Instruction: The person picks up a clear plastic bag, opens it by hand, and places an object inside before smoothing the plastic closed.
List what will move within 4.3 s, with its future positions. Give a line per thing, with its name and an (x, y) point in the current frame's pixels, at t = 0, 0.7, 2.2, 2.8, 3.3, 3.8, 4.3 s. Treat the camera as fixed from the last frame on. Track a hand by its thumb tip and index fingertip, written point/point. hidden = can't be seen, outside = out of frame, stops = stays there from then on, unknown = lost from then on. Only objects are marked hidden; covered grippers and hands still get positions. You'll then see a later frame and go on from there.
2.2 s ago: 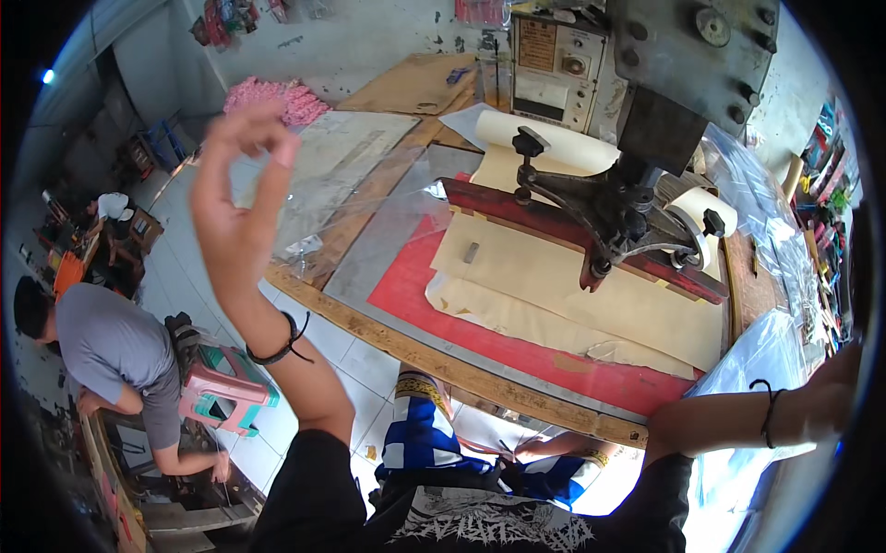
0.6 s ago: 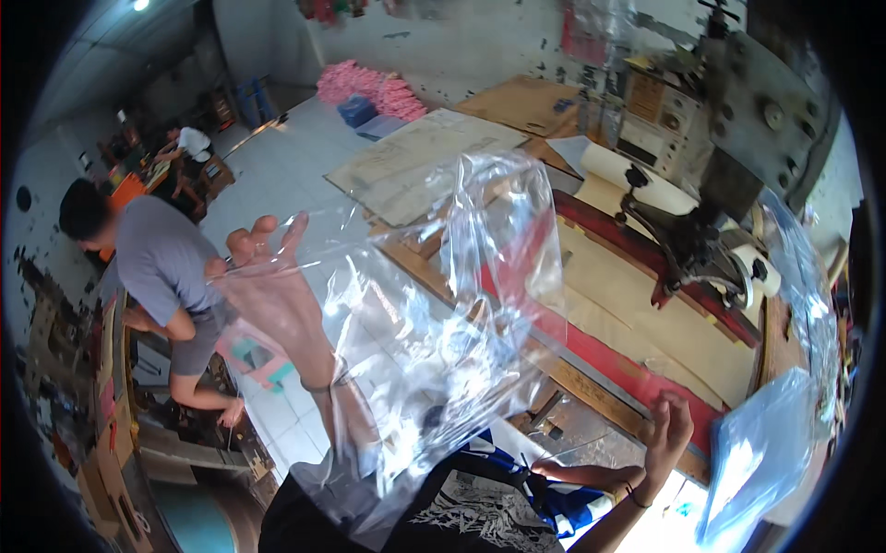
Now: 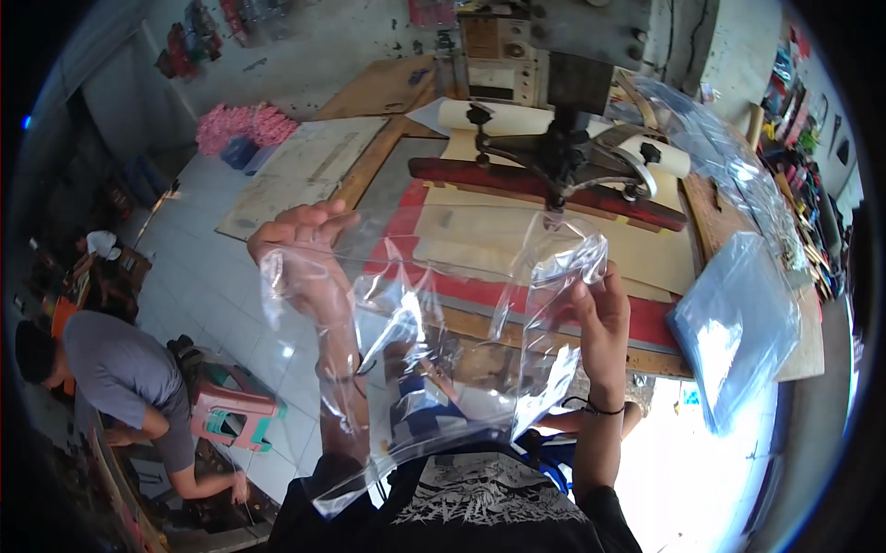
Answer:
clear plastic bag: (443, 339) (558, 349) (611, 309) (627, 322) (606, 327) (598, 348) (588, 353)
left hand: (263, 263)/(284, 221) (430, 443)/(447, 349) (526, 352)/(517, 331) (521, 376)/(531, 357) (507, 386)/(510, 369) (479, 370)/(473, 365) (527, 447)/(549, 431)
right hand: (576, 288)/(570, 260) (676, 343)/(668, 337) (538, 420)/(554, 390) (560, 405)/(567, 379) (599, 404)/(586, 375) (622, 461)/(611, 430) (568, 467)/(604, 377)

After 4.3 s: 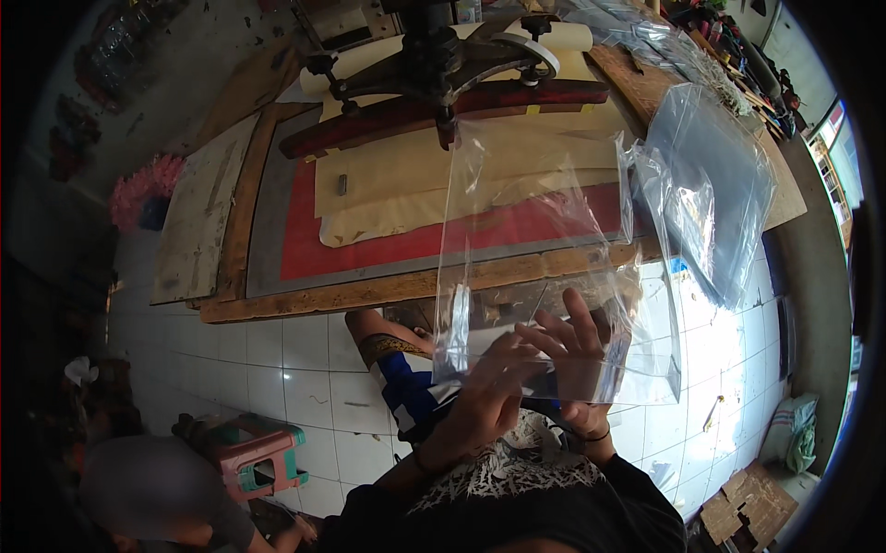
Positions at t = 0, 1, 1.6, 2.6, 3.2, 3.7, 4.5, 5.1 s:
clear plastic bag: (547, 270) (489, 312) (510, 306) (480, 288) (474, 294) (479, 279) (452, 295) (462, 316)
left hand: (524, 391)/(539, 369) (439, 324)/(456, 276) (397, 320)/(369, 236) (332, 308)/(313, 230) (336, 305)/(318, 227) (307, 317)/(306, 232) (327, 300)/(390, 211) (392, 327)/(380, 213)
right hand: (571, 416)/(576, 292) (548, 328)/(560, 254) (583, 301)/(582, 253) (581, 230)/(599, 187) (547, 231)/(572, 189) (578, 244)/(622, 185) (487, 301)/(498, 220) (543, 299)/(533, 220)

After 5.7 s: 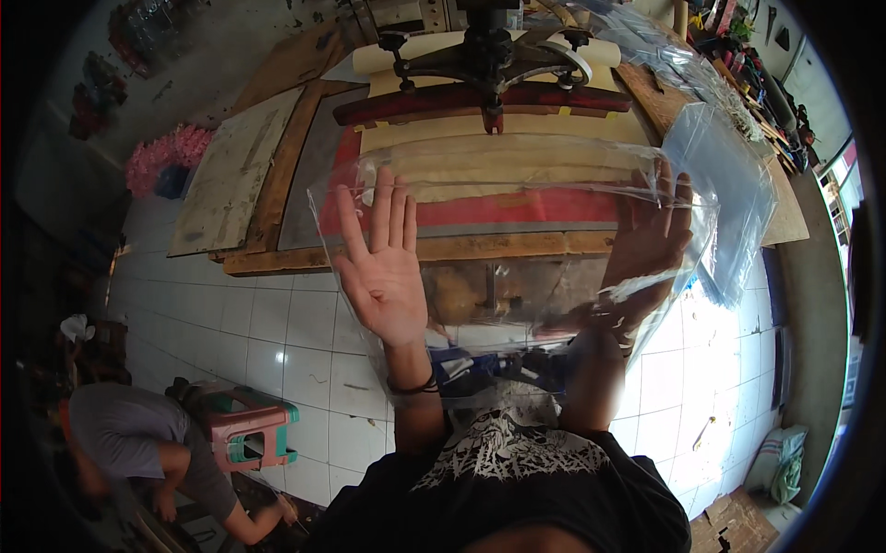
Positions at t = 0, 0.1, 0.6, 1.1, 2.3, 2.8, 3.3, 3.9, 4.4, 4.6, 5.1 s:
clear plastic bag: (509, 256) (508, 254) (503, 258) (503, 284) (509, 262) (504, 269) (503, 243) (508, 222) (504, 225) (499, 222) (505, 237)
left hand: (328, 260)/(343, 184) (338, 254)/(341, 186) (414, 266)/(380, 236) (401, 273)/(381, 259) (422, 234)/(416, 229) (420, 242)/(413, 237) (403, 215)/(408, 192) (418, 175)/(414, 139) (400, 165)/(392, 144) (393, 162)/(380, 145) unknown
right hand: (684, 211)/(674, 170) (672, 206)/(673, 163) (660, 218)/(636, 168) (664, 234)/(640, 178) (633, 216)/(624, 177) (622, 220)/(619, 178) (620, 193)/(609, 163) (577, 177)/(588, 146) (577, 161)/(598, 139) (581, 163)/(599, 142) (602, 167)/(608, 145)

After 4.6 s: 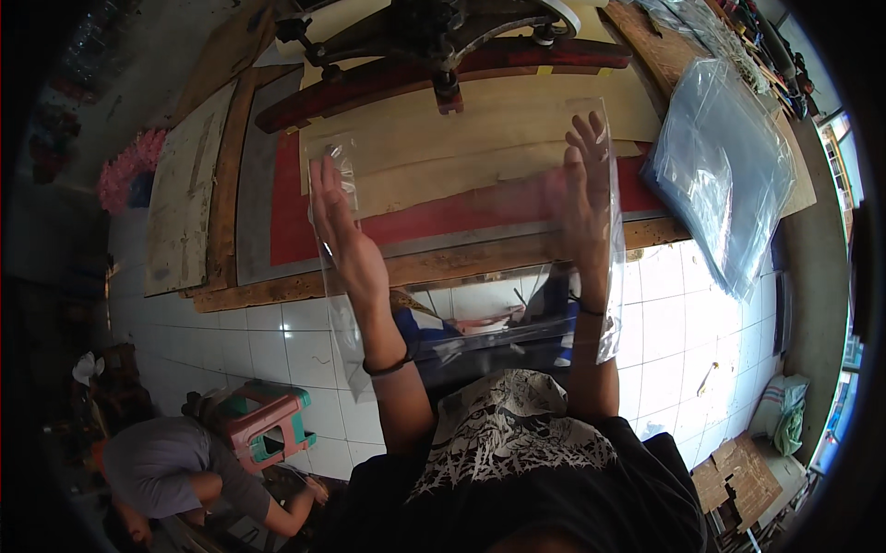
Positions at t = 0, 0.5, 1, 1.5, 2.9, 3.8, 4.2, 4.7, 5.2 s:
clear plastic bag: (471, 242) (481, 247) (475, 253) (480, 253) (469, 272) (477, 262) (474, 257) (482, 256) (528, 279)
right hand: (574, 150)/(595, 114) (601, 157)/(607, 118) (570, 161)/(579, 123) (571, 164)/(575, 130) (496, 284)/(502, 231) (521, 238)/(535, 196) (520, 236)/(534, 190) (525, 234)/(537, 192) (517, 282)/(494, 229)

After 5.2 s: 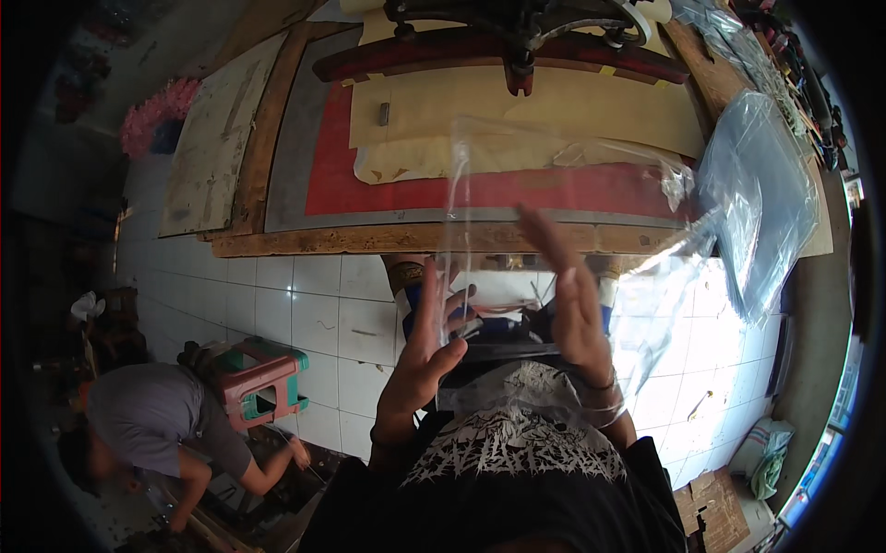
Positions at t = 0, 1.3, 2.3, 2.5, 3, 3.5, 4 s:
clear plastic bag: (570, 263) (559, 266) (556, 271) (557, 270) (550, 271) (532, 251) (475, 217)
left hand: (465, 339)/(428, 258) (433, 298)/(479, 277) (431, 294)/(437, 263) (451, 314)/(452, 264) (464, 308)/(470, 305) (430, 295)/(436, 285) (369, 284)/(371, 273)
right hand: (563, 262)/(544, 209) (530, 238)/(520, 207) (513, 247)/(503, 221) (511, 247)/(502, 220) (514, 244)/(506, 215) (499, 262)/(494, 227) (642, 336)/(640, 329)

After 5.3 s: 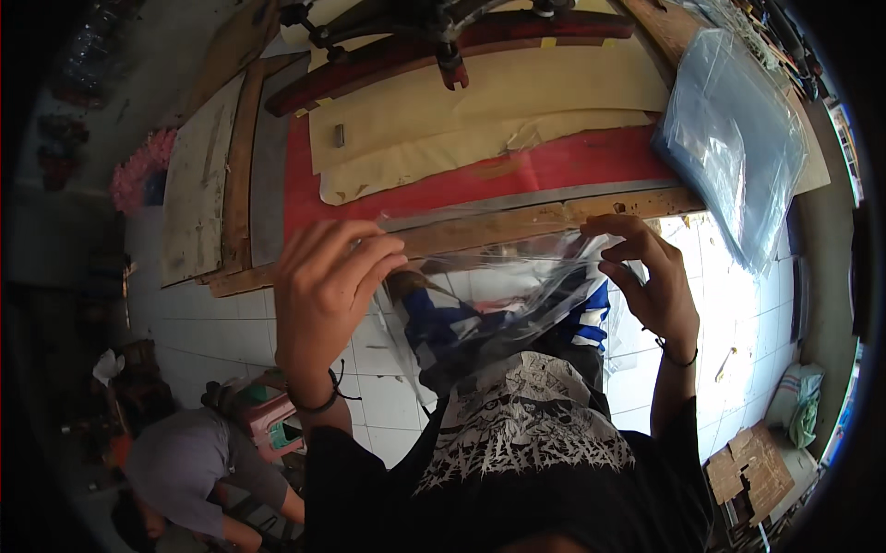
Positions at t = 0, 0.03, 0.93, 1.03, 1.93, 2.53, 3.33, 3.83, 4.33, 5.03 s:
clear plastic bag: (482, 290) (483, 290) (506, 308) (505, 298) (507, 298) (512, 291) (499, 296) (496, 285) (497, 254) (495, 249)
left hand: (398, 267)/(384, 242) (399, 274)/(386, 251) (490, 268)/(484, 256) (479, 264)/(471, 251) (499, 277)/(496, 268) (514, 287)/(516, 272) (507, 311)/(494, 284) (418, 316)/(417, 265) (414, 313)/(407, 253) (385, 352)/(366, 211)
right hand: (599, 271)/(612, 254) (599, 272)/(610, 255) (585, 355)/(594, 332) (581, 343)/(596, 315) (551, 363)/(557, 333) (528, 335)/(542, 301) (531, 274)/(550, 220) (611, 228)/(633, 198) (666, 198)/(663, 187) (686, 195)/(681, 179)

